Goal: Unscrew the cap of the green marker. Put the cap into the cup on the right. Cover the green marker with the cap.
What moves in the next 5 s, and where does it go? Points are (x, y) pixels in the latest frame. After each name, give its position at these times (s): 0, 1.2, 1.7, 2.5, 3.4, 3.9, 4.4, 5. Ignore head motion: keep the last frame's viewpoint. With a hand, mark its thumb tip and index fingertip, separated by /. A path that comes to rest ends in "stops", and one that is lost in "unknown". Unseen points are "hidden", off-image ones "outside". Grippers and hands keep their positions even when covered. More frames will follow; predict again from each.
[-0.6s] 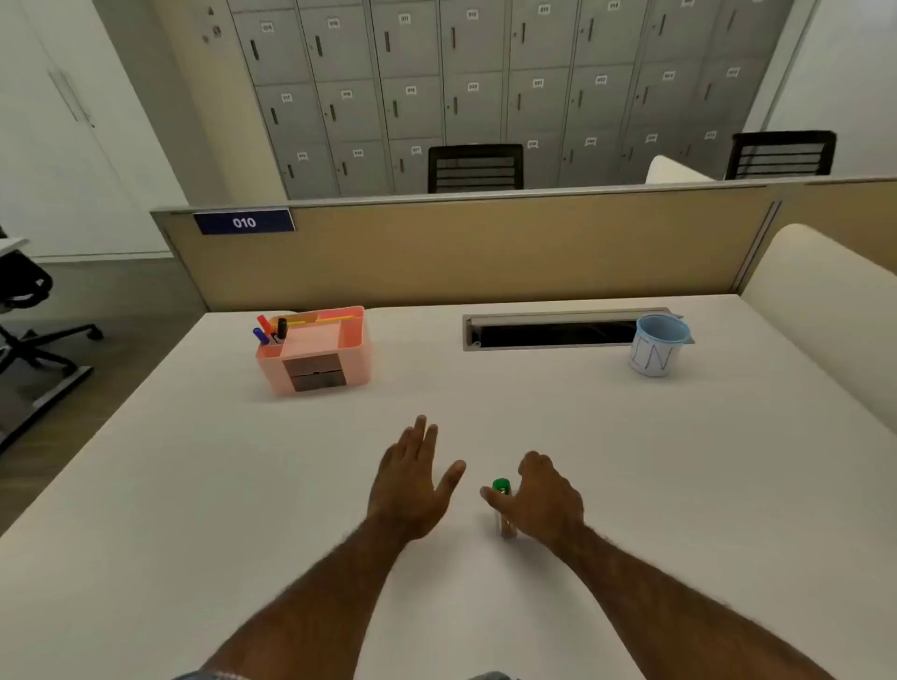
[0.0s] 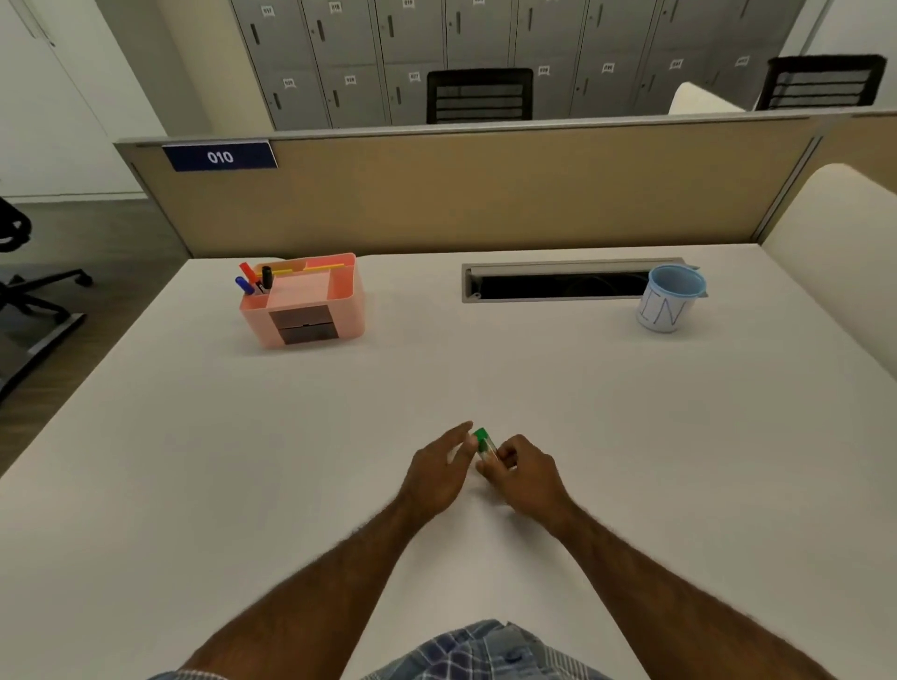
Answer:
small clear tube: (489, 454) (469, 431) (501, 402) (703, 272) (691, 272) (686, 262) (598, 286) (485, 411)
green screw cap: (481, 437) (460, 410) (447, 408) (437, 388) (439, 388) (440, 388) (442, 392) (451, 399)
left hand: (473, 438)/(471, 424) (461, 392)/(463, 392) (446, 390)/(449, 400) (435, 373)/(438, 380) (437, 372)/(440, 379) (437, 373)/(442, 380) (440, 377)/(443, 383) (447, 385)/(451, 387)
right hand: (479, 460)/(498, 465) (467, 432)/(459, 439) (496, 415)/(500, 386) (698, 291)/(741, 243) (691, 279)/(709, 233) (692, 263)/(717, 247) (596, 294)/(599, 284) (487, 418)/(486, 402)

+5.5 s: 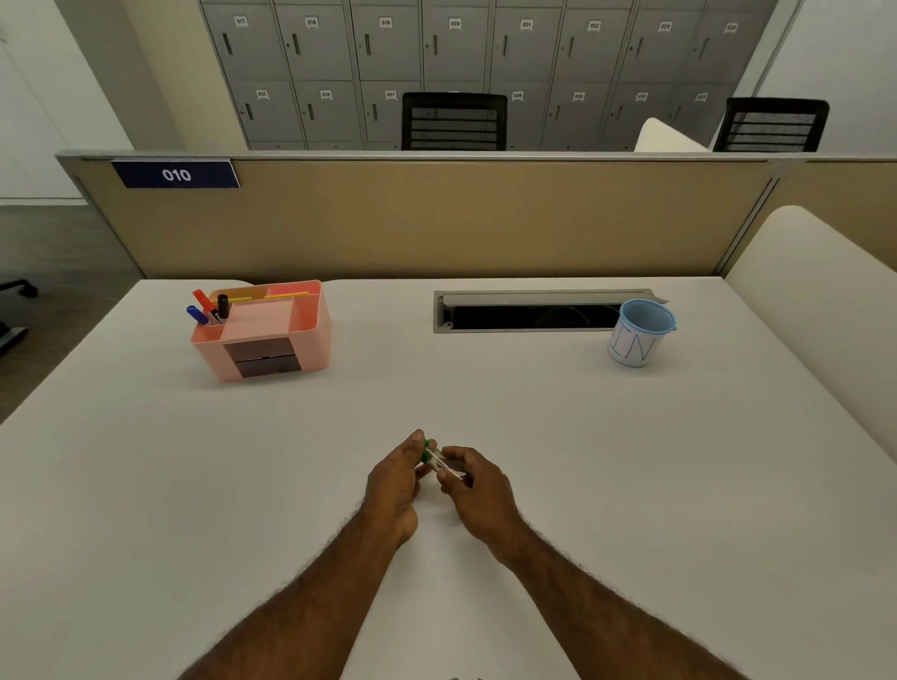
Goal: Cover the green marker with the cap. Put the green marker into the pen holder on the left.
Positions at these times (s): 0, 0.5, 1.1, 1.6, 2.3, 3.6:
small clear tube: (446, 465) (442, 460) (430, 463) (391, 418) (269, 295) (253, 317)
green screw cap: (425, 453) (427, 451) (406, 425) (390, 405) (291, 291) (276, 313)
left hand: (424, 438)/(430, 438) (424, 436)/(433, 435) (426, 448)/(427, 441) (345, 413)/(350, 410) (254, 369)/(234, 340) (255, 365)/(231, 332)
right hand: (439, 471)/(440, 451) (441, 458)/(437, 449) (422, 467)/(427, 466) (385, 426)/(388, 408) (285, 304)/(286, 291) (262, 321)/(269, 290)

